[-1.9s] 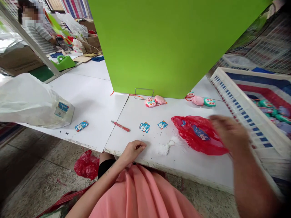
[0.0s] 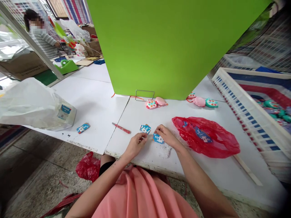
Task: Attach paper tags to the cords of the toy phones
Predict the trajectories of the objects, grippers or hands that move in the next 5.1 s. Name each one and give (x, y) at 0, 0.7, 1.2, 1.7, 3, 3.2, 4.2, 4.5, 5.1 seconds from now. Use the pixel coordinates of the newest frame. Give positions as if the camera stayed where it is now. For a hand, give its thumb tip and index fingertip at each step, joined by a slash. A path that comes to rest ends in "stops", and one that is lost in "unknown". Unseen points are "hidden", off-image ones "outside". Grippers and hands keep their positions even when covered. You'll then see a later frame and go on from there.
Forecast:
blue paper tag: (159, 139) (150, 139) (149, 142) (151, 142) (167, 139) (162, 139) hidden hidden hidden
pink toy phone: (160, 101) (160, 101) (160, 101) (160, 101) (155, 116) (150, 138) (140, 145) (139, 146) (142, 152)
pink toy phone: (151, 104) (151, 104) (151, 104) (151, 104) (141, 117) (140, 120) stops
left hand: (146, 139)/(148, 134) (148, 137)/(147, 134) (145, 137)/(145, 138) (147, 138)/(146, 141) (150, 116)/(150, 115) (144, 138)/(144, 132) (142, 144)/(141, 141) (142, 144)/(142, 141) (139, 136)/(140, 137)
right hand: (156, 130)/(156, 132) (151, 132)/(153, 134) (152, 134)/(154, 136) (155, 133)/(156, 135) (171, 134)/(170, 133) (162, 133)/(161, 132) (147, 143)/(144, 143) (145, 142)/(143, 142) (142, 140)/(140, 138)

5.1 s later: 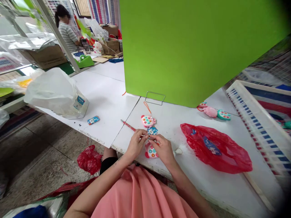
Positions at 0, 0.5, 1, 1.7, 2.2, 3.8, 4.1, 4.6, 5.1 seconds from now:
bundle of white plastic tag fasteners: hidden hidden hidden hidden hidden (172, 154) (166, 153) (164, 151) (164, 152)
left hand: (148, 136)/(148, 137) (149, 132)/(150, 130) (147, 133)/(147, 133) (145, 135)/(145, 140) (146, 135)/(145, 141) (153, 148)/(155, 148) (156, 152)/(157, 150) (157, 151)/(158, 151) (150, 141)/(153, 143)

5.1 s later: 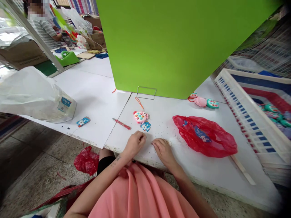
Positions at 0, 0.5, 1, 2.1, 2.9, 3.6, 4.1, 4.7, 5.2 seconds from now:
pink toy phone: (141, 117) (141, 117) (141, 117) (141, 117) (141, 117) (141, 117) (141, 117) (143, 116) (144, 127)
blue paper tag: (146, 127) (146, 127) (146, 127) (145, 138) (146, 138) (151, 141) (150, 152) (157, 148) (161, 148)
left hand: (143, 137)/(146, 138) (146, 138)/(149, 139) (149, 143)/(150, 135) (150, 142)/(149, 140) (148, 141)/(148, 138) (149, 140)/(149, 140) (149, 143)/(150, 145) (143, 112)/(142, 111) unknown
right hand: (154, 144)/(151, 144) (161, 138)/(155, 134) (169, 133)/(165, 130) (151, 138)/(150, 139) (152, 140)/(150, 142) (150, 140)/(151, 139) (149, 144)/(148, 146) (160, 142)/(160, 146) (162, 143)/(163, 146)

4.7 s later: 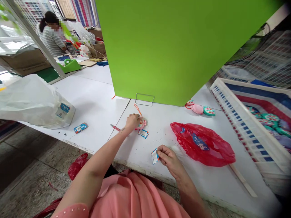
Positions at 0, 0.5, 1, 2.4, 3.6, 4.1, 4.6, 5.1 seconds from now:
pink toy phone: (141, 123) (142, 134) (143, 153) hidden (143, 158) (145, 157) (144, 155) (143, 153)
blue paper tag: (155, 156) (158, 157) (152, 163) hidden (141, 152) (143, 151) (143, 152) hidden
right hand: (157, 151)/(157, 154) (160, 151)/(160, 154) (148, 153)/(149, 156) (148, 145)/(148, 144) (148, 148)/(145, 148) (148, 149)/(145, 148) (148, 150)/(144, 150) (147, 152)/(143, 152)

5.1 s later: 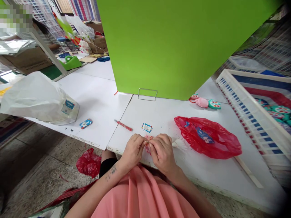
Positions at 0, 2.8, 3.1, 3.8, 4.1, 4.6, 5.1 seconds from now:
green toy phone: (214, 105) (184, 105) (147, 124) stops
pink toy phone: (202, 102) (187, 121) (183, 125) (176, 124) (154, 116) stops
pink toy phone: (194, 98) (176, 103) (162, 102) (138, 115) stops
bundle of white plastic tag fasteners: hidden (166, 147) (166, 147) (166, 147) (164, 145) (157, 147) (162, 146)
left hand: (146, 141)/(147, 145) (151, 150)/(154, 149) (151, 150)/(154, 149) (158, 149)/(159, 141) (160, 149)/(162, 146) (150, 145)/(152, 144) (139, 134)/(141, 134)
right hand: (152, 145)/(148, 145) (181, 112)/(180, 107) (166, 107)/(167, 100) (172, 121)/(176, 114) (160, 147)/(159, 134) (154, 149)/(150, 141) (159, 142)/(156, 141)

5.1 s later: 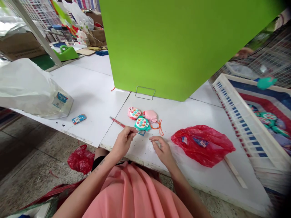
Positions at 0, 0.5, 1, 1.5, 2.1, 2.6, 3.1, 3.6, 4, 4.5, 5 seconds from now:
blue paper tag: (140, 132) (140, 132) (139, 141) (139, 142) (140, 140) (141, 140) (141, 139) (150, 138) (157, 138) stops
left hand: (134, 133)/(136, 133) (143, 139)/(144, 138) (138, 140)/(138, 135) (138, 143)/(136, 138) (142, 143)/(141, 144) (140, 144)/(146, 141) (140, 141)/(142, 145) (145, 139)/(144, 141) (149, 121)/(148, 122) (154, 120)/(152, 120) (149, 117)/(150, 119)
right hand: (154, 142)/(151, 140) (162, 136)/(162, 135) (153, 138)/(151, 138) (151, 140)/(150, 140) (145, 142)/(143, 143) (146, 141)/(144, 144) (144, 144)/(143, 143) (147, 143)/(145, 141) (158, 139)/(157, 140) stops

